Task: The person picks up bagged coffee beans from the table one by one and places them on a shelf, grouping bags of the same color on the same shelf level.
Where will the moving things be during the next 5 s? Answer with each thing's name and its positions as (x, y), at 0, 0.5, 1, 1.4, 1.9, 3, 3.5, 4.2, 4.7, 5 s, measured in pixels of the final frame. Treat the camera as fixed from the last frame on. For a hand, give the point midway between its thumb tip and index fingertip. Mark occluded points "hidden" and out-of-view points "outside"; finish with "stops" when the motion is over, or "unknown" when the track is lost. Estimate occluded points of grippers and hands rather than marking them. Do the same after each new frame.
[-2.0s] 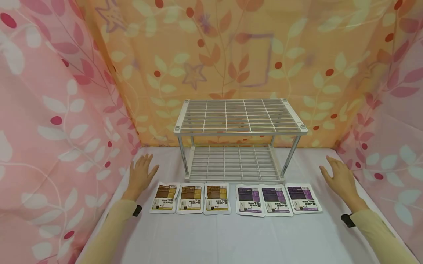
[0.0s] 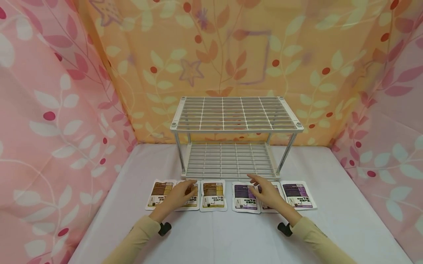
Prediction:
yellow-brown coffee bag: (213, 196) (213, 196) (213, 196) (214, 194) (216, 192) (232, 178) (240, 170) (252, 160) (260, 155) (266, 150)
left hand: (196, 187) (201, 191) (204, 191) (204, 193) (206, 189) (223, 182) (230, 175) (242, 168) (250, 165) (254, 161)
right hand: (248, 183) (235, 189) (225, 193) (223, 195) (225, 192) (239, 183) (247, 176) (261, 168) (270, 164) (276, 161)

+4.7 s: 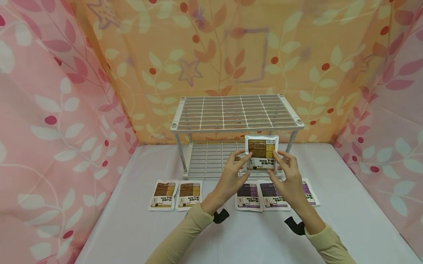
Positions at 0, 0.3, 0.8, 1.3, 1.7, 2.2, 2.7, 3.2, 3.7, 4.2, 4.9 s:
yellow-brown coffee bag: (261, 153) (266, 148) (273, 138) (276, 130) (278, 124) (277, 118) (276, 115) stops
left hand: (251, 164) (255, 159) (262, 152) (266, 147) (268, 138) (271, 128) (272, 124) (272, 122) (272, 122) (270, 126) (261, 136)
right hand: (271, 163) (277, 159) (283, 151) (286, 144) (288, 137) (289, 126) (289, 122) (290, 119) (289, 119) (284, 120) (276, 128)

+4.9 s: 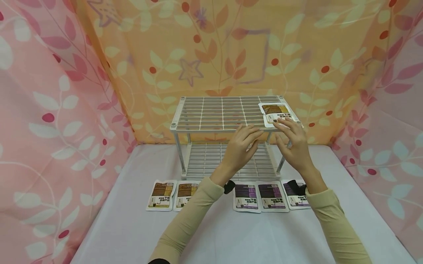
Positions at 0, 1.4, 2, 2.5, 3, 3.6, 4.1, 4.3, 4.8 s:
left hand: (260, 137) (228, 161) (214, 171) (200, 180) (189, 185) (183, 187) (180, 190) (179, 191) (180, 195)
right hand: (276, 130) (246, 157) (231, 167) (218, 177) (209, 185) (203, 191) (199, 195) stops

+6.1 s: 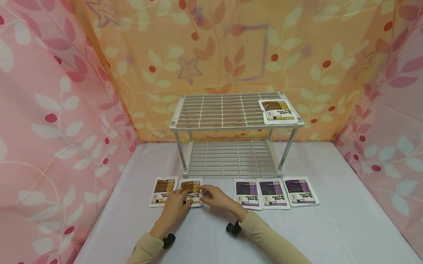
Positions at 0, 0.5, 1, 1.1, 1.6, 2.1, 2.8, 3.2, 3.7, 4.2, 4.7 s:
yellow-brown coffee bag: (190, 193) (194, 191) (199, 190) (200, 190) (205, 187) (213, 182) (222, 175) (225, 170) (229, 162) (232, 157) (235, 152)
left hand: (190, 196) (192, 196) (193, 195) (194, 195) (199, 192) (206, 189) (216, 184) (219, 180) (222, 173) (224, 168) (227, 164)
right hand: (198, 194) (201, 196) (206, 196) (208, 195) (214, 193) (221, 190) (230, 184) (234, 179) (237, 172) (240, 167) (244, 163)

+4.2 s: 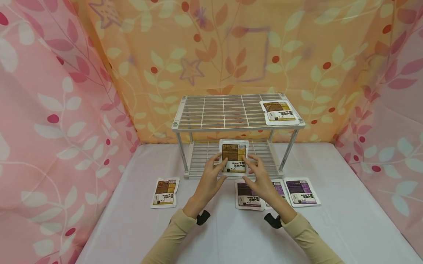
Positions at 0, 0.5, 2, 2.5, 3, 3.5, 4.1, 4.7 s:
yellow-brown coffee bag: (234, 158) (237, 152) (238, 133) (237, 126) (236, 121) (235, 117) stops
left hand: (226, 168) (229, 165) (232, 148) (230, 138) (228, 131) (229, 127) (229, 125) (225, 130)
right hand: (242, 168) (246, 164) (251, 148) (249, 138) (247, 131) (246, 126) (246, 124) (242, 129)

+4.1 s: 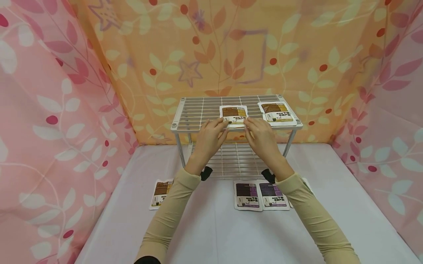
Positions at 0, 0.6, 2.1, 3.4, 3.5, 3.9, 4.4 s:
left hand: (228, 126) (224, 130) (201, 160) (177, 178) (175, 180) (167, 185) (160, 191)
right hand: (244, 125) (240, 129) (213, 160) (194, 181) (193, 182) (187, 186) (183, 190)

